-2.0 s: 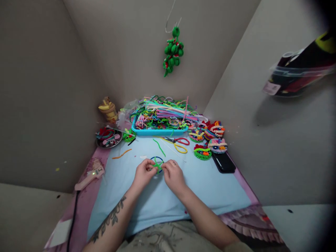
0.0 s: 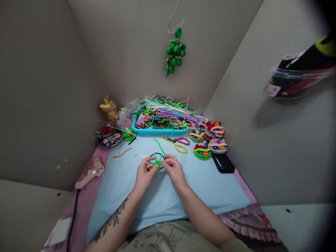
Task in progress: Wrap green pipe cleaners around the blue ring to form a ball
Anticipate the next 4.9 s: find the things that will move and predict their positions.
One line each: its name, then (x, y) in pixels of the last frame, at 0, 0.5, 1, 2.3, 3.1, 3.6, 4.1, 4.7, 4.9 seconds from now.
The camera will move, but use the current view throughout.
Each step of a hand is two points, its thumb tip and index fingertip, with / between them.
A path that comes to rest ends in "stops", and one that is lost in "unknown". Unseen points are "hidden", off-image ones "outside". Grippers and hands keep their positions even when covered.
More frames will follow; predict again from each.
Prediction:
left hand: (159, 165)/(154, 160) (160, 166)/(154, 162) (158, 164)/(153, 161) (159, 166)/(156, 164) (161, 169)/(158, 167) (155, 163)/(151, 159) (160, 167)/(154, 160) (160, 167)/(155, 161) (161, 167)/(156, 162)
right hand: (163, 162)/(163, 164) (162, 162)/(162, 161) (162, 164)/(157, 161) (161, 169)/(158, 169) (163, 167)/(162, 163) (167, 162)/(165, 165) (163, 164)/(162, 167) stops

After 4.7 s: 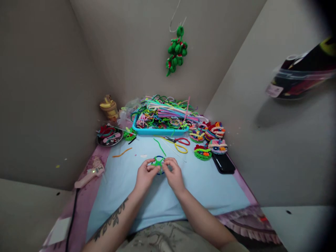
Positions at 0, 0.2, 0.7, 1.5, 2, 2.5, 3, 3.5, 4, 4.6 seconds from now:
left hand: (160, 166)/(155, 161) (161, 167)/(156, 162) (161, 167)/(155, 162) (159, 168)/(155, 162) (157, 165)/(152, 159) (156, 165)/(151, 161) (156, 166)/(150, 160) (155, 164)/(148, 158) (154, 163)/(145, 157) (155, 168)/(143, 156)

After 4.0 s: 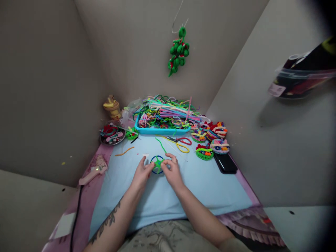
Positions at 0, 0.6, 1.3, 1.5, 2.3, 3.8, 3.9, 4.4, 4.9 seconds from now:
blue ring with green spokes: (158, 165) (158, 167) (158, 167) (159, 162) (152, 146) (154, 151) (155, 154) (155, 168) (145, 165)
long green pipe cleaner: hidden hidden hidden hidden hidden (168, 152) (170, 157) (180, 176) (171, 161)
left hand: (156, 162)/(147, 156) (158, 166)/(146, 155) (160, 173)/(151, 157) (161, 168)/(152, 153) (151, 149)/(146, 145) (151, 158)/(153, 153) (152, 162)/(155, 156) (148, 177)/(151, 169) (149, 177)/(142, 166)
right hand: (163, 164)/(162, 167) (164, 163)/(161, 164) (161, 167)/(161, 172) (162, 162)/(163, 168) (173, 131)/(174, 135) (169, 165)/(166, 158) (165, 169)/(160, 165) (164, 178)/(160, 174) (159, 173)/(157, 173)

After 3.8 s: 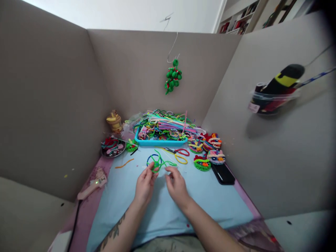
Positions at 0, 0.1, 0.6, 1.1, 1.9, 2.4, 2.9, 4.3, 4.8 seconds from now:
blue ring with green spokes: (154, 162) (155, 165) (156, 179) (145, 176) (148, 185) (153, 181) stops
long green pipe cleaner: (167, 163) (170, 168) (180, 187) (170, 172) (177, 184) (180, 184) (181, 187) (177, 222) (178, 222)
left hand: (151, 169)/(153, 164) (152, 173)/(155, 167) (148, 188)/(151, 180) (149, 189)/(143, 178) (145, 187)/(143, 181) (152, 183)/(149, 179) (156, 185)/(153, 181) (156, 187)/(152, 184) (156, 187)/(152, 184)
right hand: (169, 176)/(166, 169) (164, 180)/(160, 176) (164, 189)/(160, 186) (159, 185)/(157, 185) (158, 191)/(156, 193) (160, 189)/(158, 191) (163, 192)/(163, 197) (161, 193)/(162, 196) (161, 191)/(162, 196)

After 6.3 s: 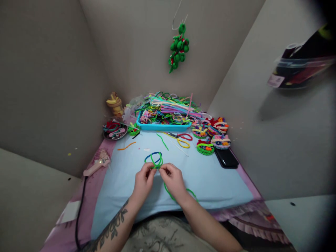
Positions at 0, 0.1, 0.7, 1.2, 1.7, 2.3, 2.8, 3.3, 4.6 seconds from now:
long green pipe cleaner: (173, 197) (173, 197) (173, 201) (172, 203) (175, 202) (189, 192) (173, 194) (190, 189) (175, 171)
left hand: (155, 170)/(156, 168) (156, 171)/(157, 169) (154, 170)/(152, 168) (155, 171)/(154, 168) (155, 170)/(155, 167) (155, 171)/(156, 168) (153, 167)/(149, 160) (159, 166)/(156, 163) (150, 164)/(147, 161)
right hand: (162, 170)/(160, 173) (162, 169)/(160, 173) (158, 173)/(157, 167) (161, 174)/(158, 170) (159, 174)/(158, 170) (161, 172)/(158, 172) (164, 166)/(163, 167) (163, 170)/(162, 168) (193, 164)/(190, 163)

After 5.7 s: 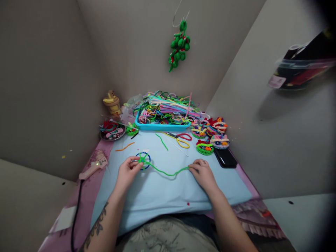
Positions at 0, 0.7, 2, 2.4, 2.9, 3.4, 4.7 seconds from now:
blue ring with green spokes: (143, 160) (143, 159) (142, 157) (150, 163) (158, 168) (158, 164) (154, 161)
long green pipe cleaner: (169, 174) (167, 171) (166, 167) (169, 167) (181, 172) (180, 168) (157, 184)
left hand: (143, 163)/(140, 159) (143, 162)/(139, 158) (141, 158)/(136, 155) (149, 164)/(145, 160) (156, 169)/(152, 165) (158, 170)/(155, 165) (151, 163)/(146, 159)
right hand: (190, 168)/(188, 167) (181, 173)/(181, 175) (172, 181)/(170, 178) (175, 167)/(171, 167) (169, 167)/(166, 167) (164, 169)/(165, 166) (165, 204)/(156, 214)

